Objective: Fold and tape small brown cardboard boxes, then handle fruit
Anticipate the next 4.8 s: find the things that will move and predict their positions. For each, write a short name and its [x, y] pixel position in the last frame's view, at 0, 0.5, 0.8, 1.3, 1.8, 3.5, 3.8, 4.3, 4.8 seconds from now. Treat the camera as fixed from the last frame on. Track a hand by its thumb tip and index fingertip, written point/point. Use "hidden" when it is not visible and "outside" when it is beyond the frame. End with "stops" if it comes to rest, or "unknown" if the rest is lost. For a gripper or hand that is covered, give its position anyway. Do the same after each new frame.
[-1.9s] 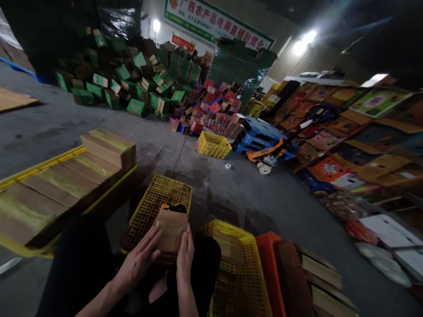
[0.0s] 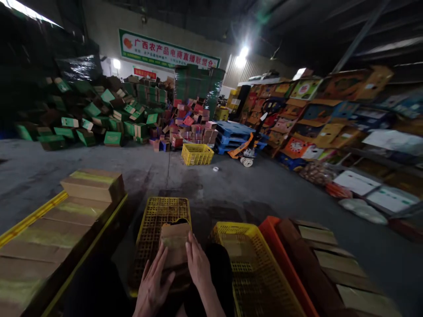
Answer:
small brown cardboard box: [175, 247] [179, 242] [178, 247] [178, 244] [176, 246] [176, 253] [167, 260] stops
left hand: [168, 269]/[168, 248] [174, 260]/[172, 242] [172, 259]/[172, 245] [175, 260]/[176, 243] [173, 262]/[172, 245] [150, 259]/[149, 255] [143, 268]/[136, 258] [148, 277]/[138, 260] [160, 277]/[151, 259]
right hand: [186, 244]/[188, 231] [191, 243]/[192, 229] [185, 243]/[187, 230] [181, 246]/[184, 230] [181, 247]/[184, 231] [200, 249]/[204, 234] [191, 257]/[193, 247] [187, 261]/[192, 247] [179, 267]/[184, 251]

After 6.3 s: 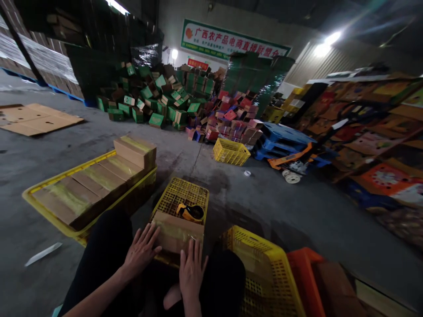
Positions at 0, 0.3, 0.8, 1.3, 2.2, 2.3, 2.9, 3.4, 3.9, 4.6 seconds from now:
left hand: [159, 244]/[162, 228] [161, 244]/[160, 226] [159, 239]/[161, 228] [150, 231]/[150, 216] [163, 237]/[162, 223] [169, 239]/[169, 224] [179, 243]/[182, 228] [191, 253]/[198, 237] [193, 254]/[198, 238] [188, 249]/[191, 232]
right hand: [181, 251]/[190, 238] [183, 250]/[191, 237] [165, 242]/[166, 231] [153, 235]/[153, 220] [181, 241]/[184, 228] [181, 241]/[184, 228] [195, 243]/[201, 233] [203, 240]/[202, 236] [200, 244]/[200, 234] [201, 241]/[199, 237]

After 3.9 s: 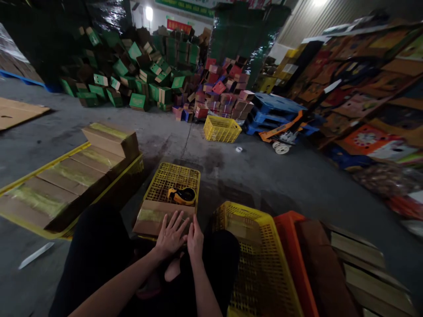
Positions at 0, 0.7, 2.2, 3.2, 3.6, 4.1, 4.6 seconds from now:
left hand: [185, 234]/[189, 219] [180, 231]/[182, 215] [164, 234]/[167, 219] [145, 229]/[144, 215] [140, 226]/[144, 214] [141, 223]/[143, 214] [154, 226]/[155, 210]
right hand: [192, 224]/[193, 215] [193, 221]/[192, 217] [170, 231]/[169, 218] [151, 230]/[156, 215] [146, 222]/[143, 208] [150, 223]/[153, 208] [184, 226]/[189, 214]

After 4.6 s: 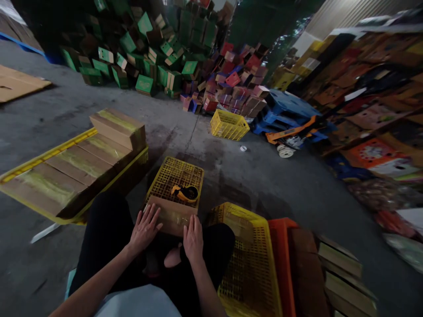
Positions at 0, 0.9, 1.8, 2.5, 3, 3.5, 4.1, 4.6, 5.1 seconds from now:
small brown cardboard box: [171, 217] [169, 218] [169, 216] [173, 216] [180, 220] [183, 220] [182, 218] [181, 216] [181, 220]
left hand: [159, 223]/[160, 208] [158, 229]/[163, 216] [151, 214]/[148, 201] [186, 243]/[190, 221] [194, 252]/[197, 225] [183, 228]/[187, 210] [175, 237]/[175, 213] [172, 229]/[177, 211] [164, 231]/[170, 210]
right hand: [186, 226]/[192, 215] [181, 235]/[192, 223] [188, 226]/[196, 218] unknown

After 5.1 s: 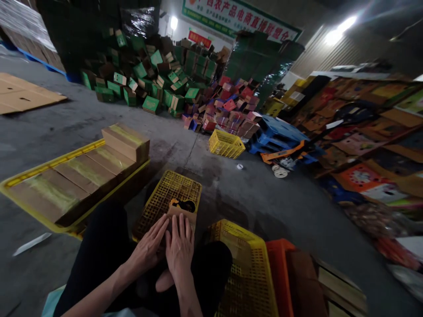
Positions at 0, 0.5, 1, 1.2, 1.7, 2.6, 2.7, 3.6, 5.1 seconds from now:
left hand: [161, 243]/[169, 220] [154, 248]/[166, 224] [159, 248]/[172, 228] [166, 252]/[172, 227] [177, 264]/[181, 229] [177, 260]/[180, 230] [178, 258]/[180, 228] [178, 259]/[181, 229] [188, 260]/[191, 220]
right hand: [168, 233]/[173, 216] [165, 243]/[168, 223] [164, 242]/[166, 237] [173, 247]/[171, 240] [184, 235]/[196, 225] [196, 238]/[193, 229] [201, 238]/[193, 228] [196, 238]/[193, 231] [194, 219]/[195, 215]

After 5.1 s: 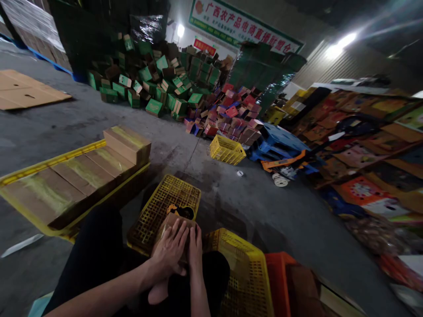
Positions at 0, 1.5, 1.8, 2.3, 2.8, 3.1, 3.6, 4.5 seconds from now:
left hand: [183, 273]/[189, 229] [165, 248]/[175, 230] [164, 251]/[170, 228] [173, 249]/[182, 229] [176, 247]/[187, 235] [179, 249]/[189, 238] [171, 255]/[175, 237] [169, 259]/[175, 235]
right hand: [192, 228]/[193, 224] [163, 243]/[171, 225] [174, 247]/[185, 229] [185, 247]/[193, 233] [187, 246]/[193, 234] [188, 246]/[193, 233] [194, 248]/[196, 236] [195, 240]/[193, 232]

